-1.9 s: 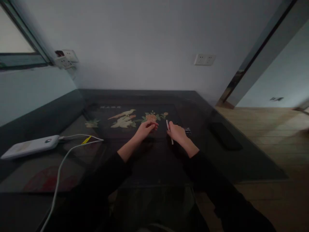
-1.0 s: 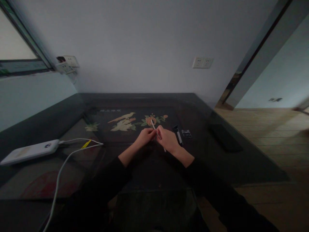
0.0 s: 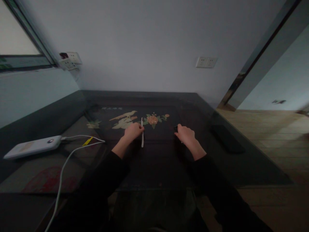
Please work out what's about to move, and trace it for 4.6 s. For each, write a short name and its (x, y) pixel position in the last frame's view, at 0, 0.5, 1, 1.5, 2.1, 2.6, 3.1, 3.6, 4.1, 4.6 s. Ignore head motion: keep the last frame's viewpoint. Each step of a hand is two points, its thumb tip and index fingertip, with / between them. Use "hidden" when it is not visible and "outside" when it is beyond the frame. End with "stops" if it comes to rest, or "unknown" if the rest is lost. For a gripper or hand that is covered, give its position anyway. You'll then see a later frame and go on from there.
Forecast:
black and silver razor handle: (178, 133) (170, 136) (156, 137) (154, 136) stops
small clear plastic razor cover: (188, 133) (188, 133) (188, 133) (188, 133) (188, 131) (173, 132) (166, 132) stops
right hand: (176, 133)/(178, 130) (170, 134)/(168, 132) (156, 134)/(155, 132) (154, 133)/(153, 131) (185, 135)/(186, 128) (172, 137)/(171, 131) (166, 138)/(165, 130) stops

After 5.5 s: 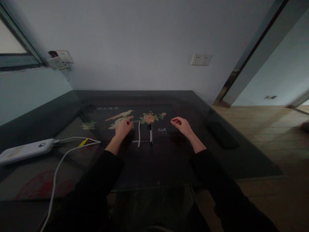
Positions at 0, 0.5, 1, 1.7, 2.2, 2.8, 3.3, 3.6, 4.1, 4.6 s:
right hand: (171, 122)/(171, 122) (181, 117)/(181, 123) (179, 120)/(179, 124) stops

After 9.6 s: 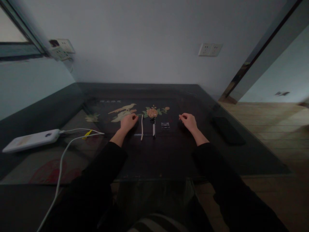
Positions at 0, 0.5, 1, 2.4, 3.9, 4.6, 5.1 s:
black and silver razor handle: (154, 129) (154, 129) (154, 129) (155, 124) (160, 114) stops
razor blade cartridge: (153, 119) (153, 119) (153, 119) (152, 117) (153, 108) (152, 109) (152, 111)
left hand: (137, 117)/(136, 120) (138, 117)/(137, 120) (137, 118)/(137, 119) (144, 118)/(146, 117) (155, 114)/(154, 110) (152, 112)/(152, 108) (151, 112)/(152, 109)
right hand: (180, 115)/(180, 120) (180, 116)/(180, 120) (171, 116)/(171, 121) (155, 125)/(154, 122) (157, 116)/(156, 108) (156, 118)/(155, 110) (157, 118)/(154, 111)

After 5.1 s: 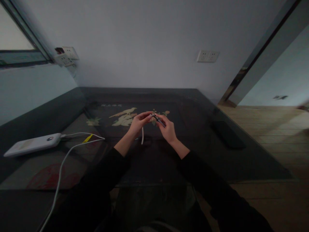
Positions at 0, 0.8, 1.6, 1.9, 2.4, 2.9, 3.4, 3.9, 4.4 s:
black and silver razor handle: (160, 121) (160, 120) (160, 118) (161, 119) (170, 118) (164, 124) (174, 125) (175, 129) (175, 129)
left hand: (152, 116)/(153, 113) (152, 116)/(152, 113) (150, 115)/(151, 112) (149, 114)/(150, 112) (147, 113)/(149, 112) stops
right hand: (157, 122)/(154, 115) (158, 122)/(153, 116) (159, 120)/(154, 113) (159, 120)/(156, 113) (170, 112)/(171, 112) (162, 120)/(164, 114) (172, 122)/(172, 115) (173, 126)/(172, 121) (173, 126)/(173, 122)

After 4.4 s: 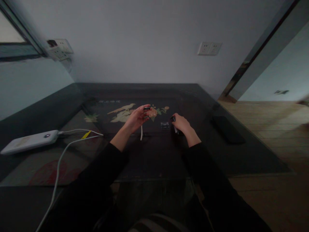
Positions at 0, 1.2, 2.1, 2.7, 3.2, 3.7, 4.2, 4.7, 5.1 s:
slim white brush: (141, 128) (141, 128) (141, 128) (141, 128) (141, 128) (141, 128) (142, 127) (165, 120) (163, 121)
razor blade cartridge: (147, 109) (154, 116) (155, 115) (156, 115) (155, 115) (146, 110) (140, 104) (147, 114) (146, 114)
left hand: (144, 106)/(149, 106) (156, 118)/(157, 115) (152, 115)/(152, 114) (153, 114)/(156, 114) (153, 114)/(156, 115) (145, 108)/(147, 107) (137, 104)/(138, 102) (146, 113)/(147, 112) (147, 114)/(148, 112)
right hand: (172, 122)/(172, 118) (155, 119)/(152, 118) (157, 117)/(156, 114) (156, 116)/(154, 115) (155, 117)/(153, 114) (155, 116)/(155, 115) (139, 128)/(141, 123) (165, 122)/(163, 113) unknown

